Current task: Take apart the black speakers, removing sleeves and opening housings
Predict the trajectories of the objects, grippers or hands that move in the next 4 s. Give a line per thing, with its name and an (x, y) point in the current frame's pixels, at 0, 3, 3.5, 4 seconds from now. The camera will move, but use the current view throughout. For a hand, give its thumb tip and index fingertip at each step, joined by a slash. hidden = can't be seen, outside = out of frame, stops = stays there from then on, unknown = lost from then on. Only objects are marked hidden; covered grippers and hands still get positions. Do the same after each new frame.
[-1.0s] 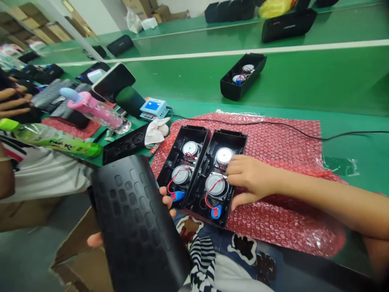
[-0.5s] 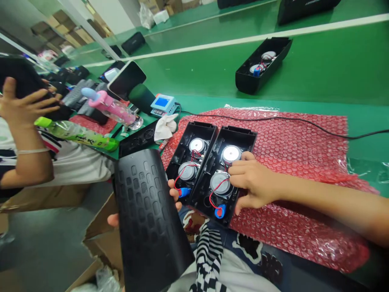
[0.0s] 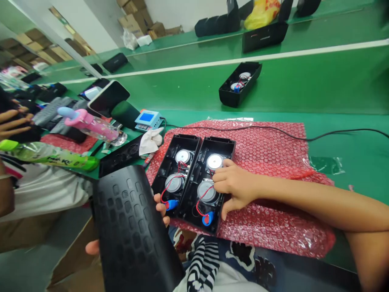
black textured speaker cover: (135, 231) (86, 276) (79, 270) (78, 281)
black textured speaker cover: hidden hidden (210, 200) (209, 182)
black speaker housing with drivers: (208, 182) (185, 202) (185, 202) hidden
left hand: (71, 259)/(151, 195) (34, 257)/(123, 214) (26, 264)/(106, 218) (33, 275)/(103, 227)

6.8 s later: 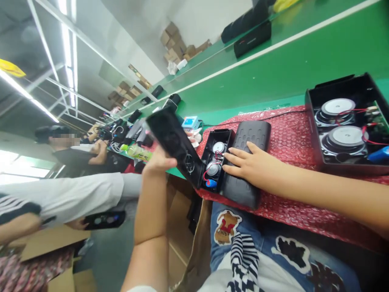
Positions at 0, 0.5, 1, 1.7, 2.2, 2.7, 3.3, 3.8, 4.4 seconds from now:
black textured speaker cover: (176, 146) (205, 152) (213, 155) (214, 157) (216, 155) (212, 157) (193, 157) (198, 163) (197, 165)
black textured speaker cover: (246, 162) (245, 163) (245, 162) (248, 161) (248, 159) (243, 161) (228, 159) (227, 166) (224, 171)
black speaker housing with drivers: (215, 161) (215, 161) (227, 149) hidden hidden hidden (208, 155) (214, 163) (213, 168)
black speaker housing with drivers: hidden hidden hidden hidden hidden hidden (243, 162) (243, 169) (239, 170)
left hand: (175, 164)/(186, 132) (201, 159)/(218, 165) (221, 152)/(210, 131) (221, 160)/(208, 132) (223, 160)/(214, 134) (223, 165)/(208, 133) (201, 155)/(201, 138) (205, 161)/(205, 146) (205, 164)/(203, 148)
right hand: (239, 172)/(223, 169) (237, 174)/(223, 168) (237, 172)/(224, 169) (239, 174)/(225, 168) (238, 175)/(224, 169) (254, 147)/(264, 129) (223, 156)/(237, 153) (221, 164)/(245, 148) (231, 166)/(245, 145)

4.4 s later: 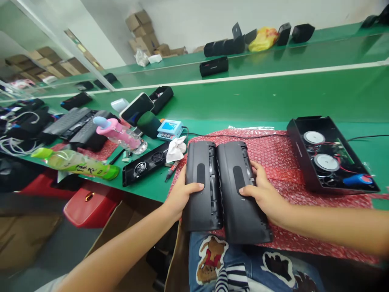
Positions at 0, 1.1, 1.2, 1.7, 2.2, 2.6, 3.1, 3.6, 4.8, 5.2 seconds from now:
black textured speaker cover: (189, 185) (196, 176) (197, 176) (194, 178) (190, 182) (191, 182) (193, 183) (191, 187) (223, 189) (187, 176)
black textured speaker cover: (226, 193) (224, 188) (224, 189) (224, 190) (228, 192) (227, 192) (226, 191) (228, 191) (270, 186) (233, 169)
black speaker housing with drivers: (204, 187) (206, 183) (206, 183) (205, 183) (205, 184) (206, 184) (205, 184) (204, 184) (227, 226) (194, 206)
black speaker housing with drivers: (244, 191) (243, 189) (244, 190) (243, 190) (245, 189) (244, 190) (243, 189) (245, 192) (280, 232) (237, 206)
left hand: (204, 186)/(194, 163) (204, 184)/(196, 163) (204, 184)/(196, 164) (204, 184)/(196, 163) (204, 186)/(195, 164) (205, 185)/(194, 162) (204, 185)/(195, 163) (193, 170)/(182, 154) (230, 188)/(214, 164) (196, 171)/(192, 153)
right hand: (241, 188)/(246, 162) (241, 187)/(247, 161) (240, 187)/(247, 161) (240, 187)/(246, 162) (239, 187)/(246, 163) (240, 187)/(246, 162) (240, 187)/(247, 161) (226, 208)/(215, 182) (266, 179)/(268, 173) (232, 162)/(237, 159)

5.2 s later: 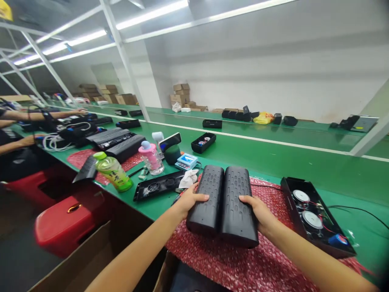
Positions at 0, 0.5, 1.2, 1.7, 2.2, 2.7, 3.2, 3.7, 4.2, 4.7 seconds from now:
black textured speaker cover: (207, 199) (205, 194) (224, 183) stops
black textured speaker cover: (238, 205) (229, 206) (222, 203) (226, 204) (234, 208) stops
black speaker housing with drivers: (202, 231) (193, 228) hidden hidden hidden hidden hidden hidden hidden hidden
black speaker housing with drivers: (239, 242) (226, 241) hidden hidden hidden hidden hidden hidden hidden hidden
black speaker housing with drivers: (204, 143) (204, 143) (210, 142) (216, 140) (239, 129) (300, 170) (289, 183) (283, 197) (271, 196) (286, 201)
left hand: (210, 198)/(206, 185) (206, 188)/(203, 171) (208, 149)/(202, 145) (211, 142)/(209, 143) (226, 140)/(218, 144) (272, 196)/(258, 184) (288, 176)/(274, 169) (282, 193)/(266, 178) (275, 192)/(260, 176) (278, 220)/(281, 204)
right hand: (238, 199)/(241, 199) (238, 201)/(237, 200) (231, 218)/(233, 208) (234, 216)/(235, 206) (254, 192)/(246, 193) (297, 164)/(287, 159) (282, 165)/(276, 169) (322, 187)/(324, 185) (309, 197)/(305, 196) (313, 199)/(312, 198)

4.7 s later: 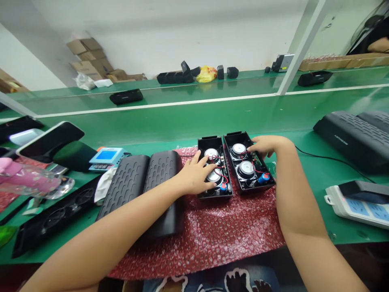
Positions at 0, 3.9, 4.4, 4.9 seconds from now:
left hand: (217, 186)/(218, 168) (217, 176)/(216, 167) (217, 182)/(214, 163) (218, 183)/(213, 164)

